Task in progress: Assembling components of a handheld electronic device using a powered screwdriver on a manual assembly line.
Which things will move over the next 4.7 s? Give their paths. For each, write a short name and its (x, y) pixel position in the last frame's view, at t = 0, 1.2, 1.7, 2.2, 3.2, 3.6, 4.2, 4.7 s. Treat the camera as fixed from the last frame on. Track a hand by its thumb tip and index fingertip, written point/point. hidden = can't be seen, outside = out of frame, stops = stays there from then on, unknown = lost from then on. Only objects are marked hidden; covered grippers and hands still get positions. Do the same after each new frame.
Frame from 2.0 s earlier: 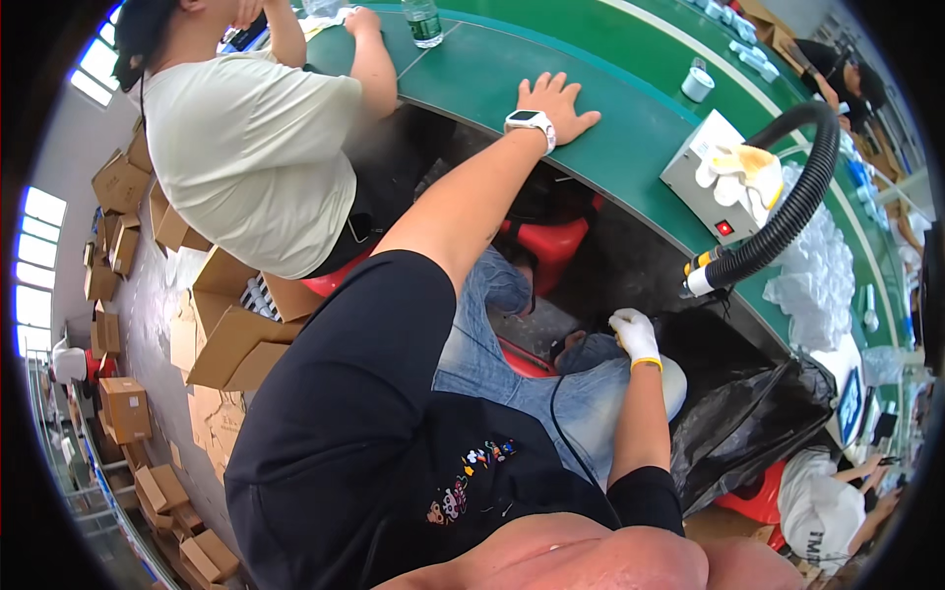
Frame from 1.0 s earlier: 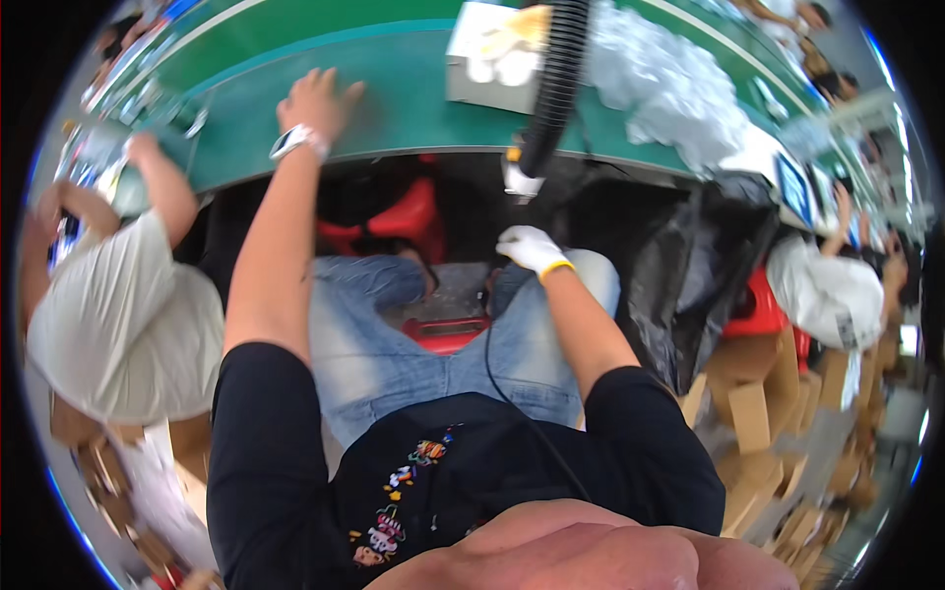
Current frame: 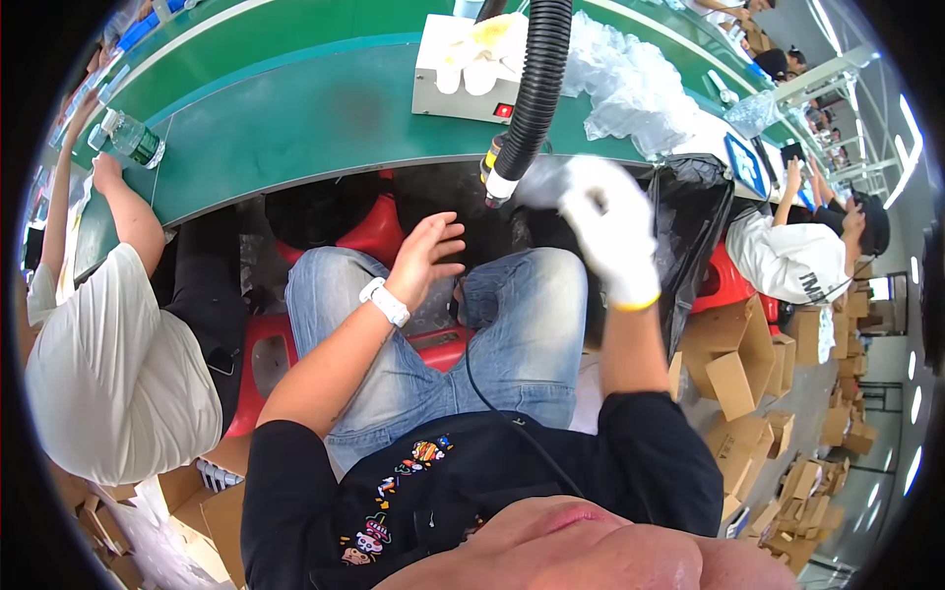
clear plastic cover: (543, 180) (459, 236) (449, 228) (452, 232) (480, 238) (483, 227) (478, 229) (477, 232)
small translucent plastic bag: (543, 180) (699, 199) hidden hidden hidden hidden hidden hidden
left hand: (438, 219)/(452, 220) (474, 220)/(479, 226) (440, 208)/(456, 208) (411, 265)/(398, 209) (322, 91)/(299, 70) (328, 98)/(301, 77) (329, 97)/(302, 77) unknown
right hand: (562, 193)/(569, 178) (658, 234)/(650, 238) (614, 253)/(620, 244) (457, 252)/(453, 231) (483, 259)/(487, 248) (477, 247)/(484, 234) (473, 249)/(480, 237) (472, 252)/(479, 240)

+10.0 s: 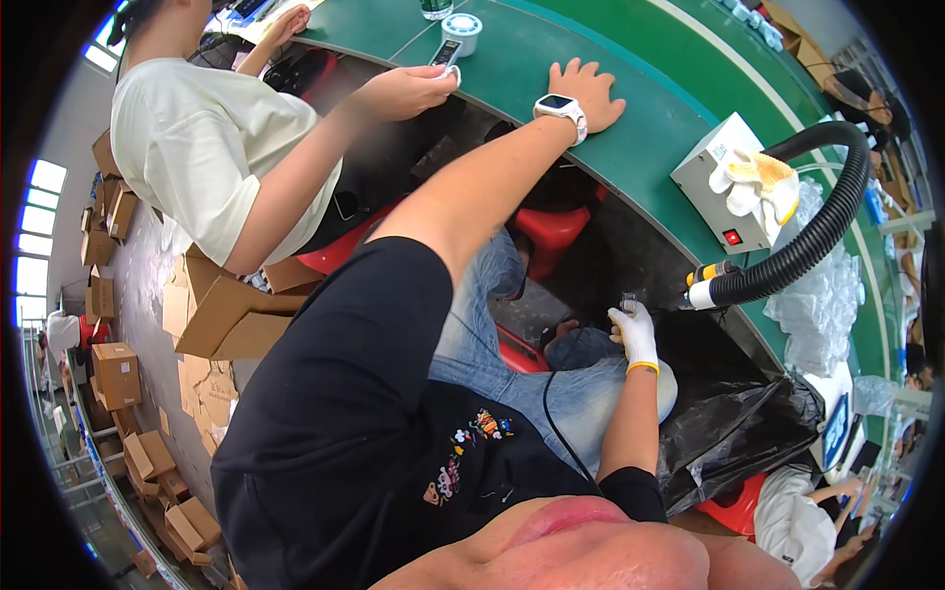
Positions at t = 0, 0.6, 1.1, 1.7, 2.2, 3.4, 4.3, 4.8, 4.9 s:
clear plastic cover: (629, 302) (630, 294) (653, 311) (601, 350) hidden hidden hidden hidden hidden
light blue handheld fan: (456, 38) (542, 32) (651, 261) (641, 282) (633, 292) (554, 353) (642, 143) (669, 43) (672, 45)
left hand: (621, 103)/(608, 76) (540, 46)/(525, 11) (662, 230)/(663, 233) (647, 267)/(644, 254) (636, 289)/(633, 269) (560, 375)/(576, 355) (621, 39)/(624, 25) (660, 55)/(667, 33) (642, 91)/(649, 78)
right hand: (612, 311)/(622, 305) (615, 304)/(635, 285) (626, 328)/(641, 296) (579, 361)/(623, 341) (612, 316)/(654, 306) (537, 357)/(546, 340) (788, 333)/(808, 334) (798, 327)/(807, 332) (785, 346)/(797, 345)

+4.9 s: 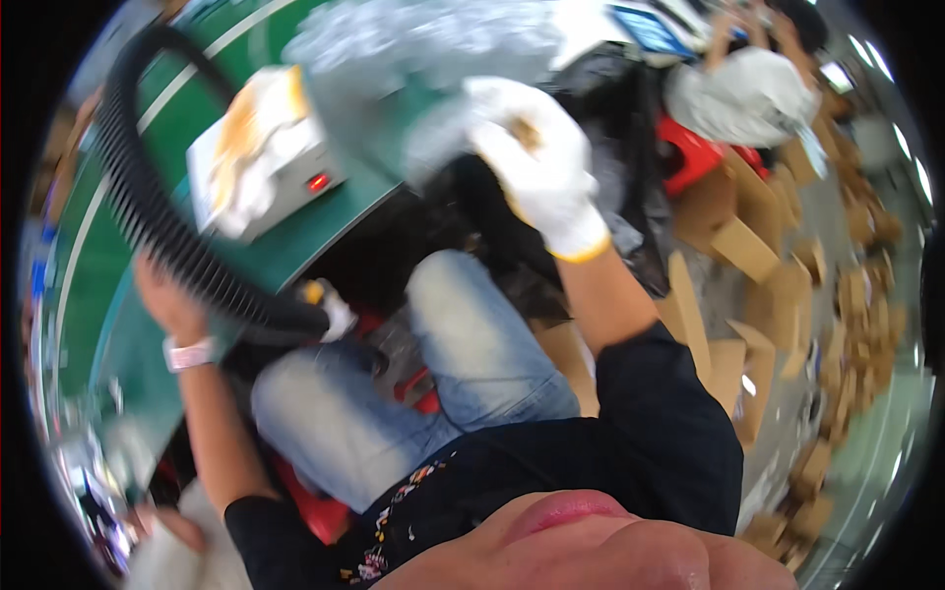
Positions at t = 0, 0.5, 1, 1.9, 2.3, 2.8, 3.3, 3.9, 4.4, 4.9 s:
light blue handheld fan: (143, 183) (137, 225) stops
clear plastic cover: (434, 142) (370, 306) (371, 305) (392, 317) (364, 301) (384, 292) (399, 286) (466, 247) (458, 243) (468, 247)
small translucent plastic bag: (434, 142) (375, 311) (443, 342) hidden hidden hidden hidden hidden hidden hidden
left hand: (172, 250)/(164, 233) (334, 303)/(353, 268) (337, 289)/(353, 272) (399, 348)/(380, 342) (333, 352)/(323, 347) (316, 345)/(312, 342) (348, 334)/(342, 331) (364, 358)/(358, 356) (317, 341)/(312, 336) (339, 355)/(336, 351)
right hand: (470, 138)/(476, 115) (371, 333)/(363, 287) (449, 348)/(444, 330) (420, 326)/(409, 296) (371, 337)/(348, 296) (366, 311)/(350, 265) (391, 302)/(387, 283) (448, 260)/(454, 241) (449, 252)/(454, 231) (452, 250)/(457, 229)

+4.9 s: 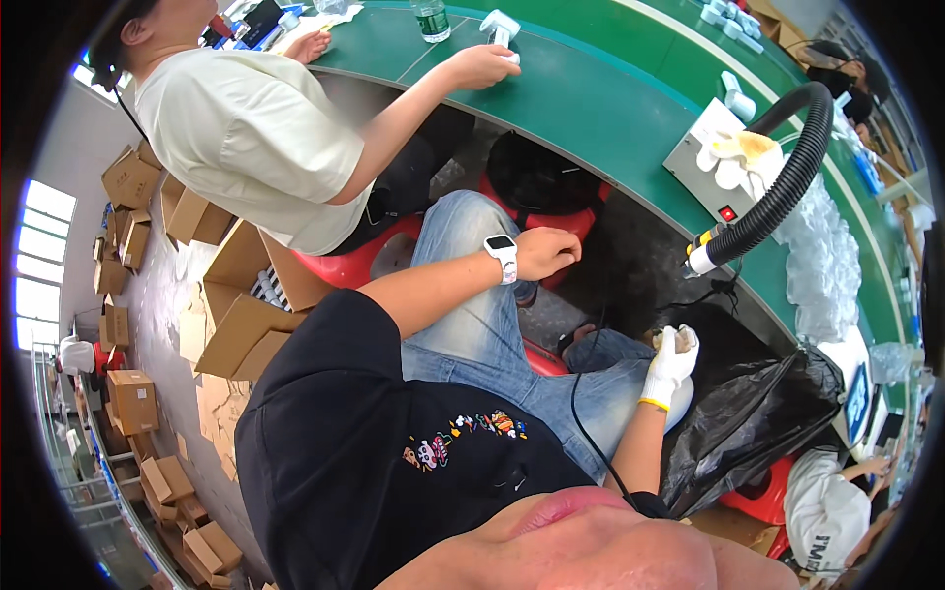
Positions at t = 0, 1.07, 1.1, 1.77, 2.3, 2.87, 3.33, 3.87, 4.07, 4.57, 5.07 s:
clear plastic cover: (672, 339) (676, 272) (681, 278) (658, 291) (639, 302) hidden hidden hidden hidden hidden hidden
light blue handheld fan: (499, 29) (570, 70) (577, 79) (662, 272) (642, 267) (594, 360) (601, 340) (646, 197) (656, 148) (666, 54) (666, 54)
clear plastic cover: hidden hidden hidden hidden hidden hidden hidden hidden hidden (722, 311) (632, 252)
small translucent plastic bag: hidden hidden hidden hidden hidden hidden hidden hidden (808, 283) (722, 311) (619, 292)
left hand: (569, 260)/(570, 256) (596, 42)/(588, 23) (603, 52)/(597, 37) (663, 240)/(678, 243) (619, 231)/(638, 223) (568, 367)/(591, 355) (572, 339)/(590, 314) (497, 8)/outside (597, 25)/(610, 14) (609, 203)/(618, 207) (639, 252)/(646, 244)
right hand: (667, 327)/(682, 325) (678, 287)/(665, 269) (680, 289)/(665, 270) (641, 327)/(624, 306) (665, 308)/(637, 285) (581, 393)/(585, 361) (592, 375)/(602, 341) (807, 309)/(821, 313) (809, 277)/(823, 285) (736, 320)/(756, 310) (610, 280)/(637, 262)

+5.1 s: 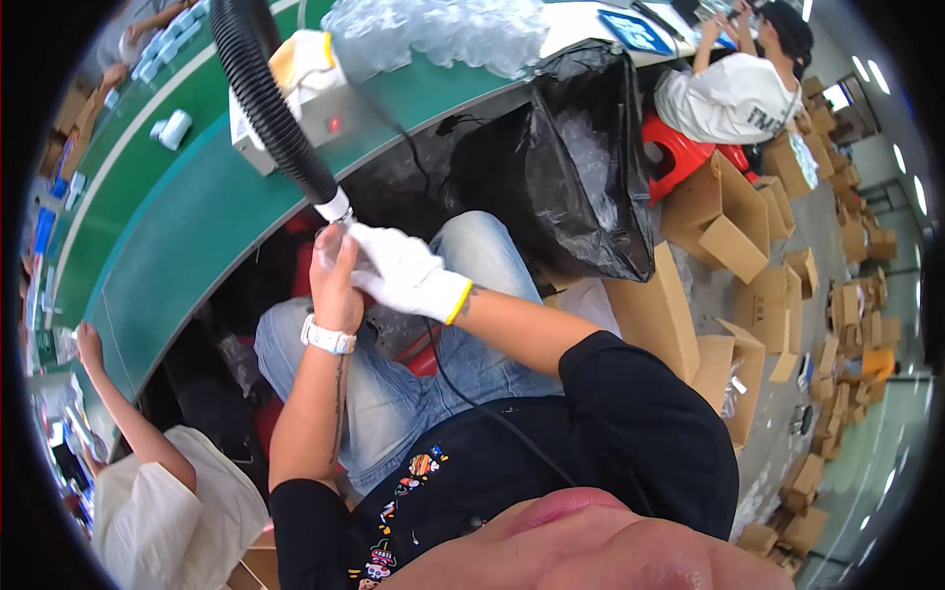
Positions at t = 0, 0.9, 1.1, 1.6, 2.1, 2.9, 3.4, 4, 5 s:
clear plastic cover: (335, 243) (376, 255) (380, 262) (349, 251) (353, 264) (405, 247) (402, 244) (405, 246) (404, 238)
small translucent plastic bag: (369, 273) (600, 206) hidden hidden hidden hidden hidden hidden hidden
left hand: (335, 239)/(336, 222) (392, 265)/(386, 238) (390, 270)/(380, 234) (337, 237)/(324, 226) (325, 292)/(330, 296) (176, 217)/(155, 210) unknown
right hand: (353, 278)/(349, 240) (583, 214)/(590, 221) (587, 188)/(589, 196) (437, 258)/(443, 210) (351, 290)/(342, 261) (408, 267)/(408, 256) (407, 263)/(408, 250) stops

